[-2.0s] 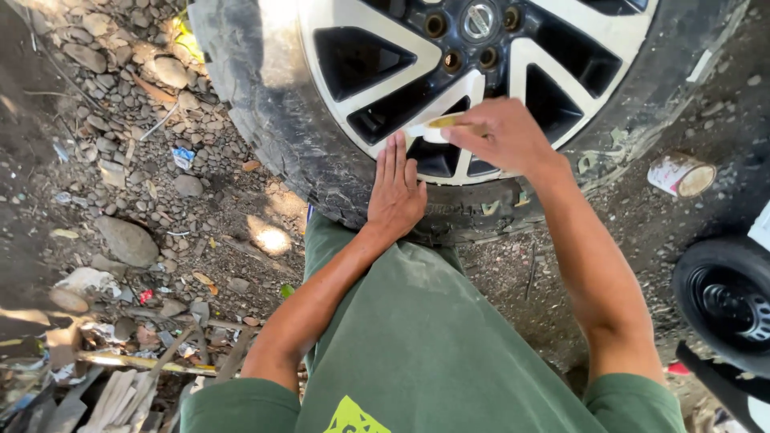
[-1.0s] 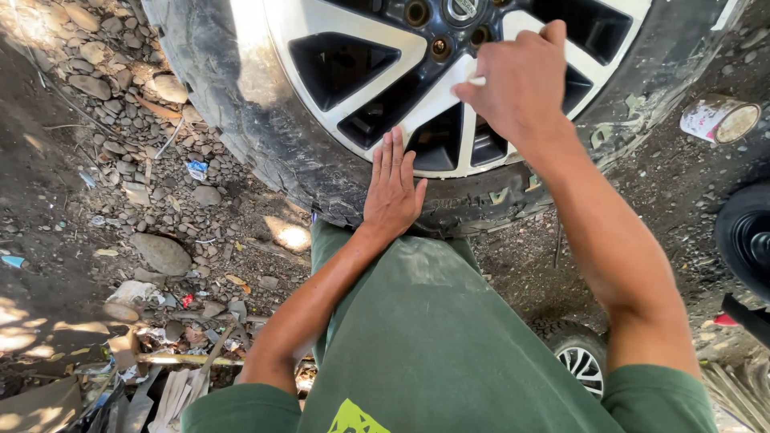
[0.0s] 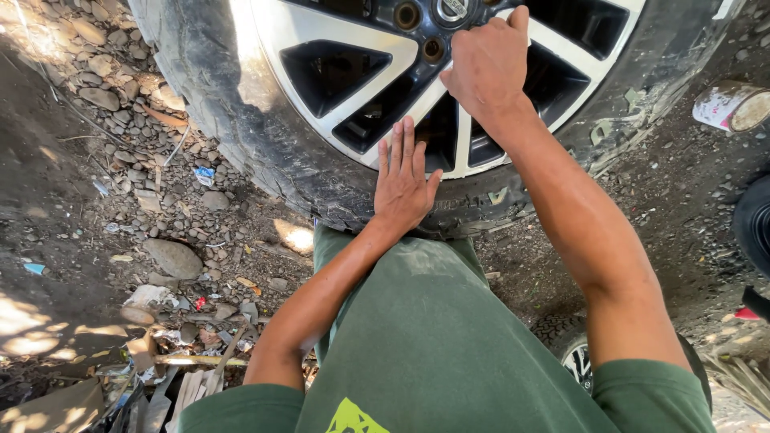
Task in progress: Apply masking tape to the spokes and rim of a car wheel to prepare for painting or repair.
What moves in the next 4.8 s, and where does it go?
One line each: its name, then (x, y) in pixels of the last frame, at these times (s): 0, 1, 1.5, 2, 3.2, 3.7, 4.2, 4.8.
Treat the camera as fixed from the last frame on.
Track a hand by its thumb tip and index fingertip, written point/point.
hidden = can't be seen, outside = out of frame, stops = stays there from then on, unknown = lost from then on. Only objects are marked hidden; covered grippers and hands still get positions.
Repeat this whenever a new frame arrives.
roll of masking tape: hidden hidden (510, 26) outside (545, 15) (530, 30) (511, 179) (447, 217)
left hand: (440, 173)/(420, 138) (465, 151)/(444, 125) (478, 140)/(452, 112) (484, 144)/(454, 111) (513, 120)/(487, 69) (526, 123)/(494, 62) (470, 99)/(457, 70) (434, 201)/(430, 199)
right hand: (454, 71)/(471, 66) (454, 69)/(470, 64) (457, 78)/(478, 68) (491, 41)/(508, 36) (483, 59)/(485, 54) (481, 74)/(476, 57) (512, 157)/(528, 126) (439, 228)/(478, 191)

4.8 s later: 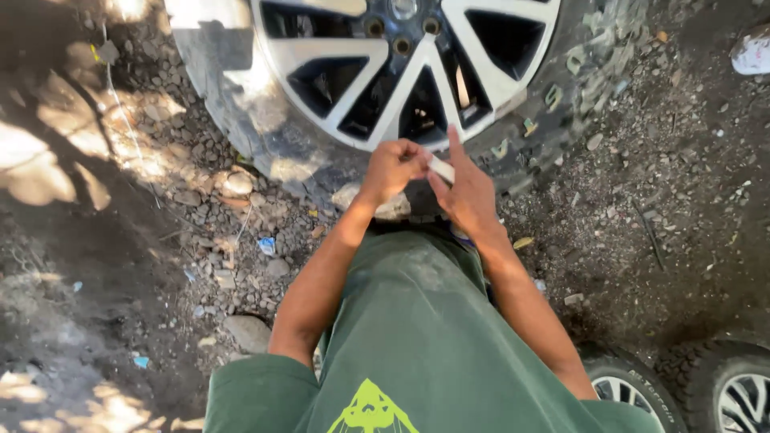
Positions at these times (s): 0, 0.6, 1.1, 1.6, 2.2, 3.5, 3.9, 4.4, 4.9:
roll of masking tape: (440, 170) (406, 162) (360, 157) (356, 155) (365, 149) (368, 186) (366, 184) (372, 185) (371, 178)
left hand: (427, 163)/(426, 166) (399, 116)/(393, 114) (410, 48)/(405, 36) (407, 43)/(403, 36) (390, 37)/(416, 20) (356, 98)/(389, 93) (343, 120)/(377, 133) stops
right hand: (431, 175)/(453, 129) (400, 174)/(417, 149) (368, 117)/(388, 98) (360, 111)/(384, 90) (369, 107)/(391, 87) (355, 147)/(366, 139) (348, 141)/(360, 139) (368, 147)/(378, 154) (378, 152)/(378, 149)

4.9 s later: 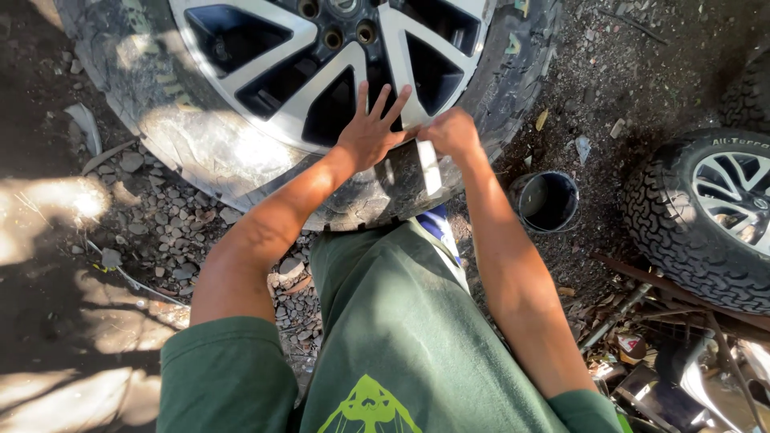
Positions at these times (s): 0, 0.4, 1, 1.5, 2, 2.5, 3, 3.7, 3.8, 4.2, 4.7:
roll of masking tape: (428, 166) (399, 180) (446, 146) (210, 143) (236, 143) stops
small metal cutter blade: (488, 11) (488, 11) (488, 11) (488, 11) outside (524, 9) (498, 20) (414, 39) stops
left hand: (390, 139)/(422, 125) (389, 147)/(414, 117) (463, 157)/(456, 150) (263, 167)/(253, 151) (325, 141)/(299, 116) (626, 169)/(603, 176) (430, 70)/(419, 36) (404, 50)/(397, 16) (404, 50)/(397, 16) (403, 50)/(396, 16) (406, 56)/(392, 15)
right hand: (428, 139)/(425, 136) (402, 142)/(405, 132) (477, 144)/(481, 120) (497, 9)/outside outside (529, 21)/(534, 5) (501, 27)/(506, 15) (421, 41)/(419, 27) (420, 42)/(418, 29) (417, 45)/(417, 29) (414, 49)/(416, 33)

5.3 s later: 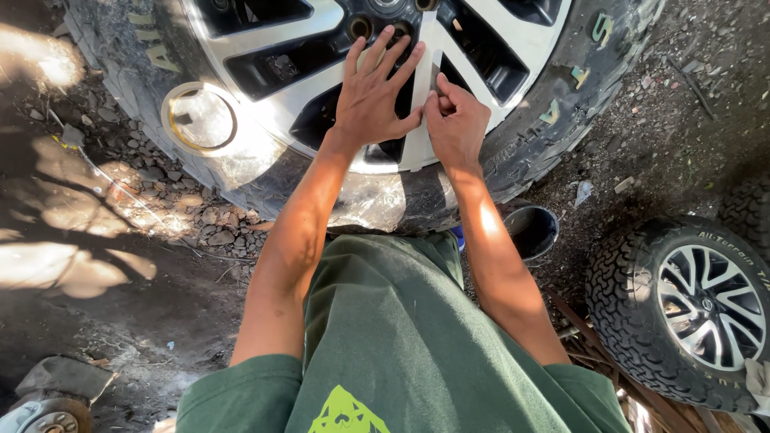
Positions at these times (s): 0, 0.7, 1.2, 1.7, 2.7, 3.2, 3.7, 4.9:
small metal cutter blade: (434, 77) (432, 91) (432, 98) (431, 108) (430, 122) (434, 100) (432, 100) (430, 115)
left hand: (421, 107)/(421, 42) (421, 119)/(420, 45) (423, 123)/(419, 49) (422, 131)/(416, 57) (424, 138)/(414, 65) (413, 105)/(414, 62) (414, 104)/(415, 62) (419, 122)/(414, 63)
right hand: (432, 93)/(439, 73) (430, 105)/(438, 88) (428, 112)/(437, 95) (428, 122)/(436, 104) (429, 134)/(437, 116) (430, 115)/(440, 98) (428, 115)/(438, 98) (428, 127)/(434, 111)

